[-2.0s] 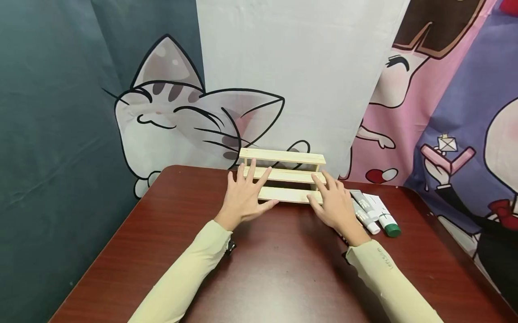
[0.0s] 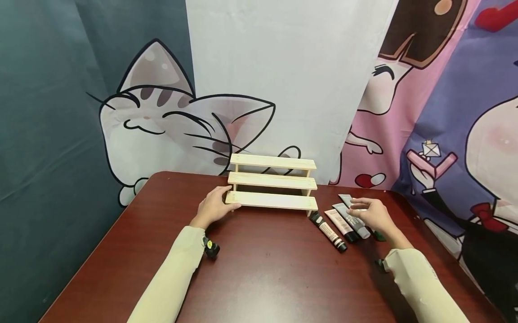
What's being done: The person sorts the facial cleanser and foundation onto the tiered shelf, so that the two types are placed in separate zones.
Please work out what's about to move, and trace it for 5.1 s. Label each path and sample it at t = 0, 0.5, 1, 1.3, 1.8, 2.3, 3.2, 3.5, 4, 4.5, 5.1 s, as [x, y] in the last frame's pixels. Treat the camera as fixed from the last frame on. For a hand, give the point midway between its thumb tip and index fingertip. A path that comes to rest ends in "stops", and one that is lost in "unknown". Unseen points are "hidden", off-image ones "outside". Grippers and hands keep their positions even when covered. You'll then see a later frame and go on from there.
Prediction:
wide pale gray facial cleanser tube: [351, 220] [351, 220] [351, 220] [351, 220] [351, 220] [351, 220] [348, 221] [349, 221] [352, 217] [347, 211] [344, 209]
right hand: [349, 207] [353, 212] [354, 216] [353, 216] [353, 220] [352, 222] [350, 224] [352, 223] [354, 218] [349, 214] [346, 208]

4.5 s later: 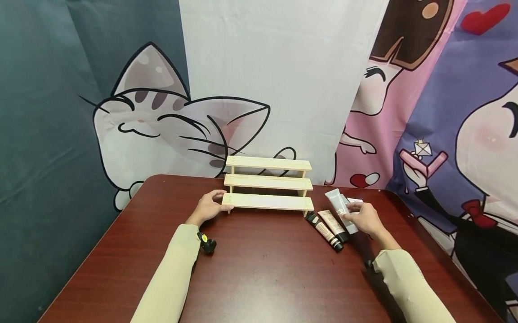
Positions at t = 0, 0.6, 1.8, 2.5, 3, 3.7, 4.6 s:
wide pale gray facial cleanser tube: [342, 210] [338, 207] [331, 200] [327, 196] [320, 191] [317, 186] [306, 181]
right hand: [345, 213] [341, 208] [332, 201] [328, 199] [322, 195] [318, 189] [306, 184]

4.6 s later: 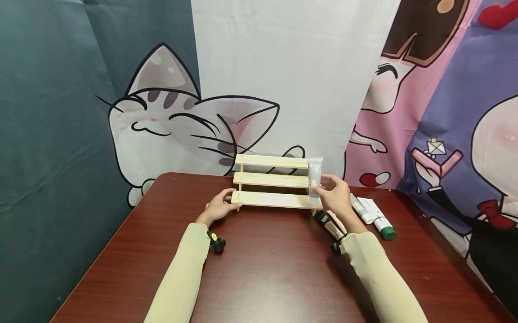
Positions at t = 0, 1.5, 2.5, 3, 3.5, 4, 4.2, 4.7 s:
wide pale gray facial cleanser tube: [315, 179] [302, 171] [293, 164] [288, 159] [284, 158] [277, 154] [273, 153] [269, 151]
right hand: [316, 183] [301, 174] [292, 167] [288, 163] [284, 162] [276, 157] [272, 155] [269, 154]

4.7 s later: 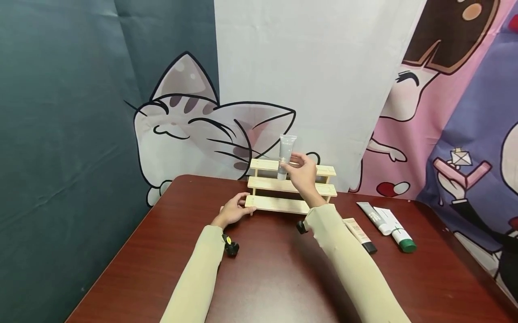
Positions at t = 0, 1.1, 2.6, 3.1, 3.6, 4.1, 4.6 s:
wide pale gray facial cleanser tube: [285, 156] [275, 151] [268, 146] stops
right hand: [285, 159] [275, 154] [269, 147] [268, 148] stops

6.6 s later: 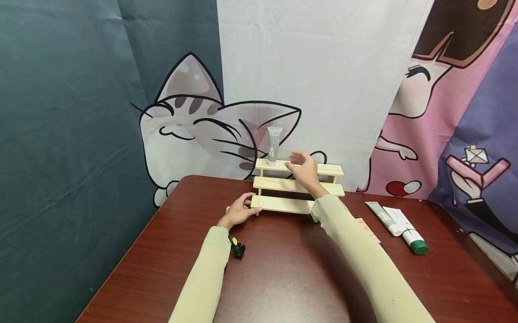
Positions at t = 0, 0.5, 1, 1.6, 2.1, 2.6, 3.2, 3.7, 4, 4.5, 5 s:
right hand: [289, 157] [291, 159] [293, 162] [298, 164] [302, 166] [308, 169] [318, 173] [328, 179] [333, 183] [342, 187] [355, 195]

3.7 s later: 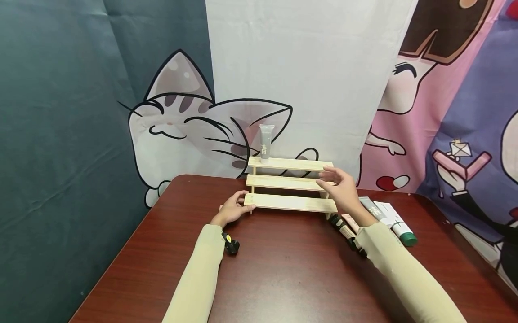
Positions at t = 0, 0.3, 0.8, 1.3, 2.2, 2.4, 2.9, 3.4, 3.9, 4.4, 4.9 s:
right hand: [320, 175] [325, 179] [333, 183] [346, 190] [372, 200] [372, 200] [374, 199] [375, 203] [376, 205] [376, 208] [375, 210]

